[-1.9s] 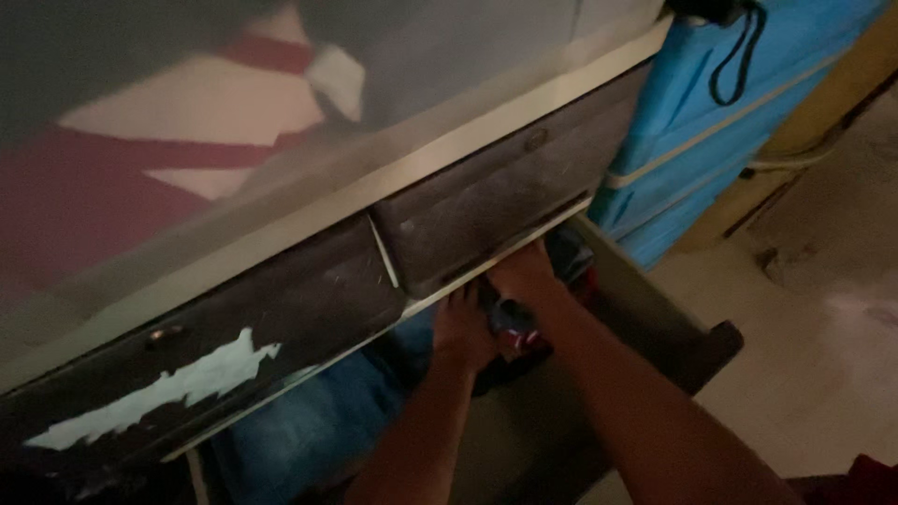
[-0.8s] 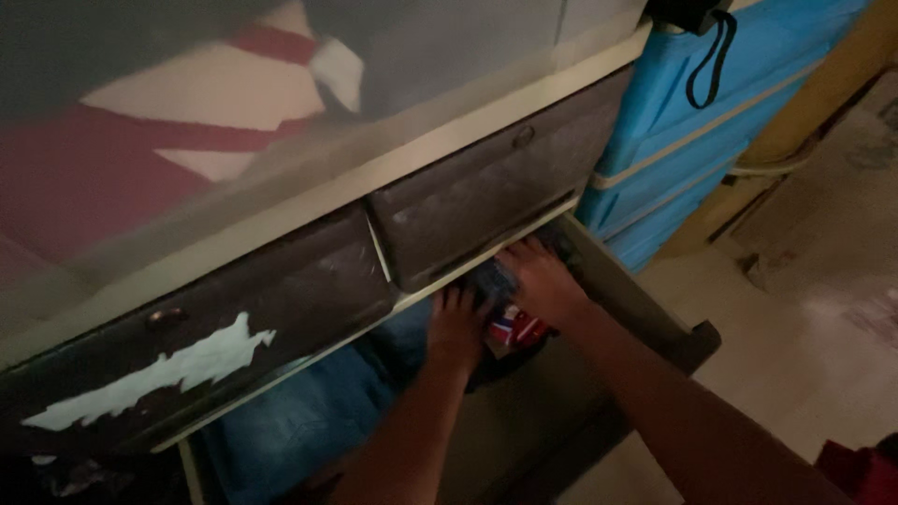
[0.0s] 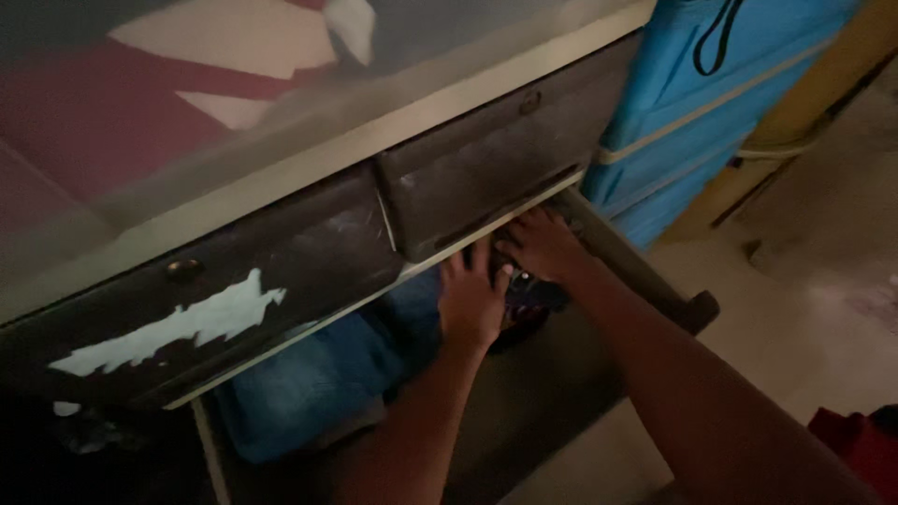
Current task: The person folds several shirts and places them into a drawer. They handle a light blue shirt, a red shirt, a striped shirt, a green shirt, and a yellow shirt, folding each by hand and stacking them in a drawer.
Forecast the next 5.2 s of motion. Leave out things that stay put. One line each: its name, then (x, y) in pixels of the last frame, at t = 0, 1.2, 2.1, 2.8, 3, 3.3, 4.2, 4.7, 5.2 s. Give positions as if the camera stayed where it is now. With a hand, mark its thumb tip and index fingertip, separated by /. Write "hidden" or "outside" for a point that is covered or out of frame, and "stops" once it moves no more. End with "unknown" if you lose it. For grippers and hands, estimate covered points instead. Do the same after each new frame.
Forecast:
left hand: (505, 268)/(480, 231) (456, 341)/(452, 279) (548, 426)/(526, 427) (572, 427)/(546, 434) (605, 418)/(580, 409) (698, 443)/(679, 416) outside outside outside
right hand: (514, 262)/(503, 244) (596, 275)/(602, 241) (653, 293)/(646, 285) (683, 330)/(669, 297) (697, 352)/(686, 317) (735, 407)/(728, 372) outside outside outside

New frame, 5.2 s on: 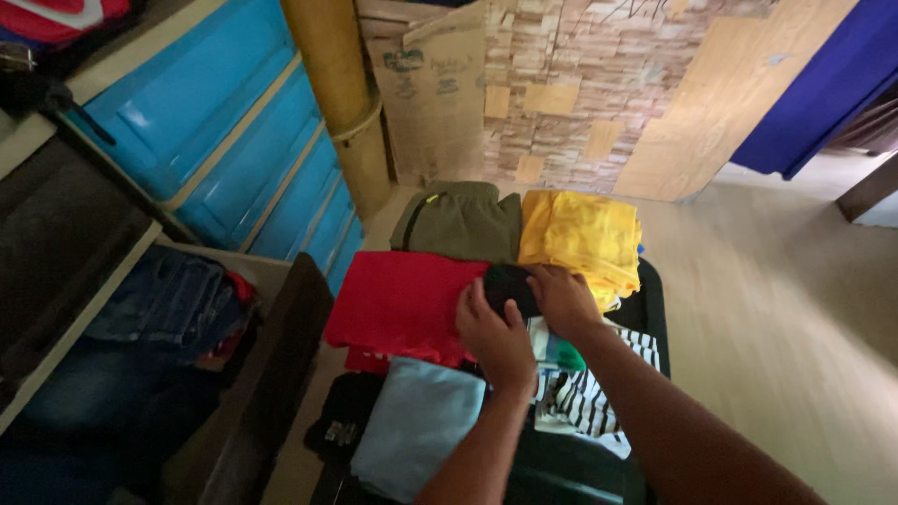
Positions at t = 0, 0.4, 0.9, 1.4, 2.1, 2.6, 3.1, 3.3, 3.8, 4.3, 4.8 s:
folded navy, green and white shirt bundle: (533, 316) (521, 313) (520, 305) (509, 301) (499, 303) (505, 302) (522, 285) (530, 279) (607, 312) (614, 369) (613, 370)
folded white shirt with thin black stripes: (592, 390) (592, 390) (592, 390) (592, 390) (592, 390) (592, 390) (592, 390) (592, 390) (592, 390) (592, 390) (615, 437)
left hand: (510, 306)/(478, 284) (488, 323)/(481, 359) (459, 321)/(491, 344) (482, 356)/(475, 358) (525, 343)/(507, 343) (532, 359)/(519, 370) (508, 328)/(521, 328) (486, 311)/(522, 294) (549, 287)/(591, 279) (592, 346)/(555, 338) (576, 338)/(566, 351)
right hand: (530, 281)/(528, 267) (526, 293)/(521, 285) (529, 376)/(511, 292) (533, 322)/(519, 288) (526, 315)/(512, 279) (530, 323)/(517, 292) (545, 291)/(545, 255) (555, 287)/(544, 245) (637, 283)/(614, 295) (649, 344)/(645, 353) (649, 349)/(615, 362)

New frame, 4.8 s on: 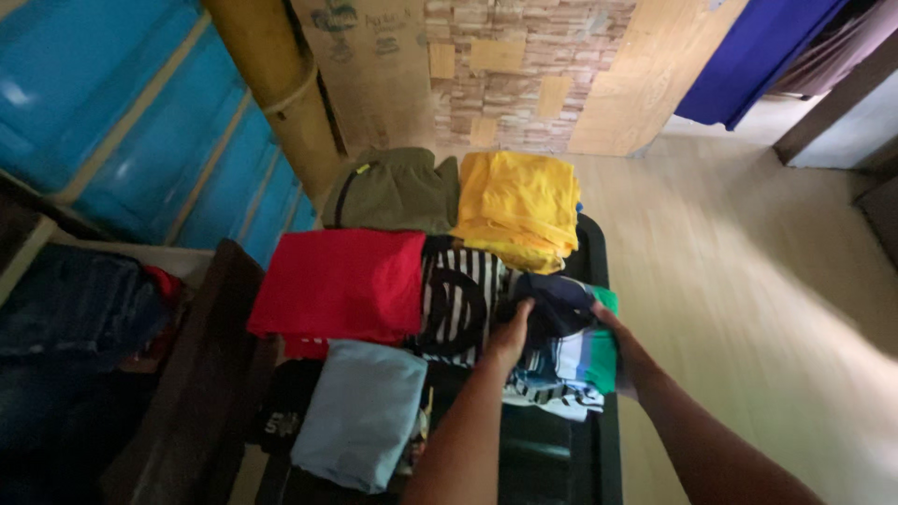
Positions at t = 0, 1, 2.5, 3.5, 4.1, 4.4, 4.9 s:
folded navy, green and white shirt bundle: (564, 330) (541, 252) (80, 434) (170, 462) (102, 491) (142, 474) (169, 459)
folded white shirt with thin black stripes: (554, 397) (396, 426) outside outside hidden hidden hidden
left hand: (527, 302)/(521, 316) (493, 286)/(499, 251) (26, 416)/(48, 408) (147, 441)/(153, 448) outside (90, 496)/outside (143, 479)/(173, 504)
right hand: (595, 307)/(566, 322) (611, 222)/(570, 220) (98, 410)/(106, 413) (163, 431)/(221, 411) (132, 463)/(158, 401) (111, 478)/(164, 421) (134, 468)/(189, 411)

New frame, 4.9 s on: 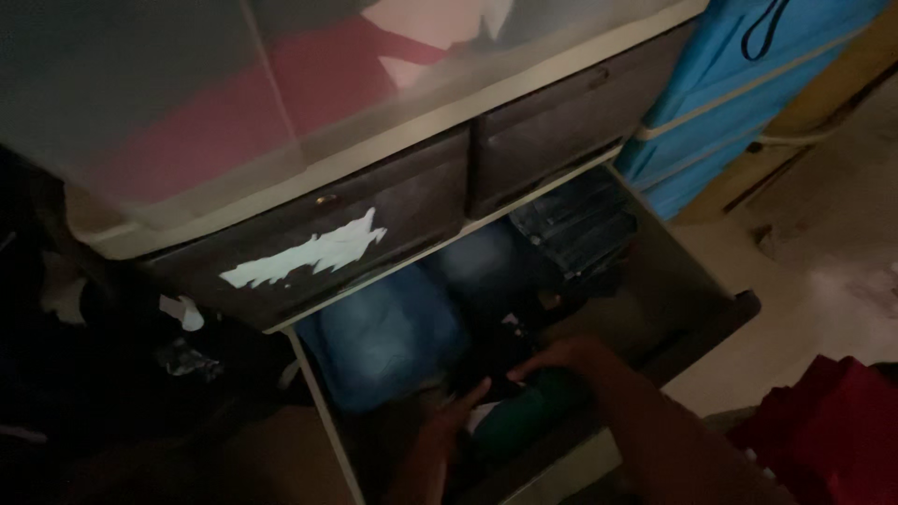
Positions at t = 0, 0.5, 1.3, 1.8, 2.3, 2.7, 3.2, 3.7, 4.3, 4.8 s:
folded navy, green and white shirt bundle: (512, 386) (584, 346) (603, 317) (595, 316) (597, 309) (634, 307) (658, 314) stops
left hand: (484, 379)/(464, 404) (550, 355)/(556, 355) (605, 318)/(582, 341) (610, 319)/(541, 315) (593, 333)/(597, 305) (611, 307)/(610, 293) (814, 394)/(797, 369) (802, 440)/(789, 393) (770, 399)/(720, 370) (750, 390)/(714, 390)
right hand: (511, 380)/(533, 355) (592, 320)/(592, 322) (623, 295)/(628, 294) (625, 315)/(634, 287) (627, 328)/(623, 307) (648, 320)/(653, 302) (866, 388)/(863, 360) (857, 476)/(876, 443) (839, 474)/(886, 438) (839, 470)/(875, 432)

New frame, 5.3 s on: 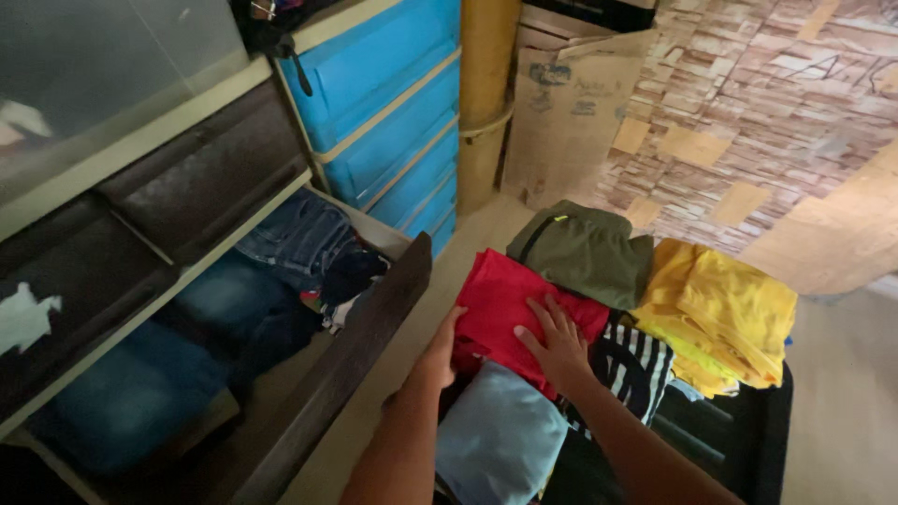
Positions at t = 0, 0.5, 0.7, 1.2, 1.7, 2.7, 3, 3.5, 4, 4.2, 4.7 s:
left hand: (460, 307)/(457, 324) (445, 307)/(463, 314) (450, 312)/(453, 328) (450, 318)/(472, 325) (448, 315)/(436, 345) (472, 329)/(460, 335) (468, 316)/(444, 330) (472, 348)/(440, 358) (497, 362)/(476, 397) (482, 375)/(466, 377) (487, 394)/(446, 390)
right hand: (516, 331)/(531, 300) (496, 319)/(517, 300) (500, 316)/(520, 295) (503, 316)/(517, 292) (501, 312)/(518, 289) (509, 320)/(527, 301) stops

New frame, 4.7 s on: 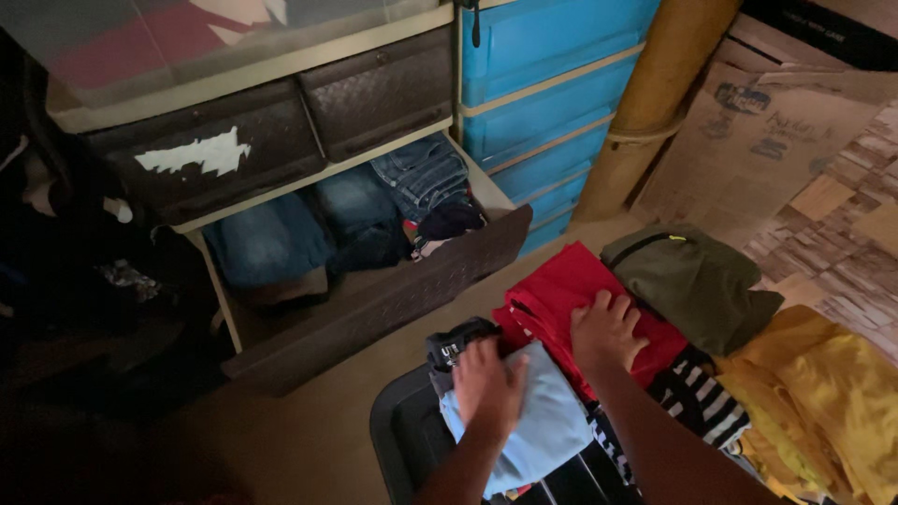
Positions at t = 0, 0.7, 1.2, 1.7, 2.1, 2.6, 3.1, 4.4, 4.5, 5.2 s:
left hand: (533, 362)/(498, 345) (504, 364)/(491, 347) (526, 354)/(524, 323) (529, 312)/(505, 306) (546, 292)/(506, 301) (560, 302)/(542, 310) (554, 299)/(553, 306) (513, 294)/(536, 287) (509, 290)/(538, 286) (498, 279)/(553, 282)
right hand: (583, 310)/(604, 304) (509, 334)/(507, 331) (550, 312)/(569, 280) (556, 311)/(568, 283) (559, 308)/(569, 281) (583, 296)/(583, 280) (596, 294)/(595, 279) (574, 298)/(574, 276) (577, 292)/(575, 274) (611, 283)/(632, 259)

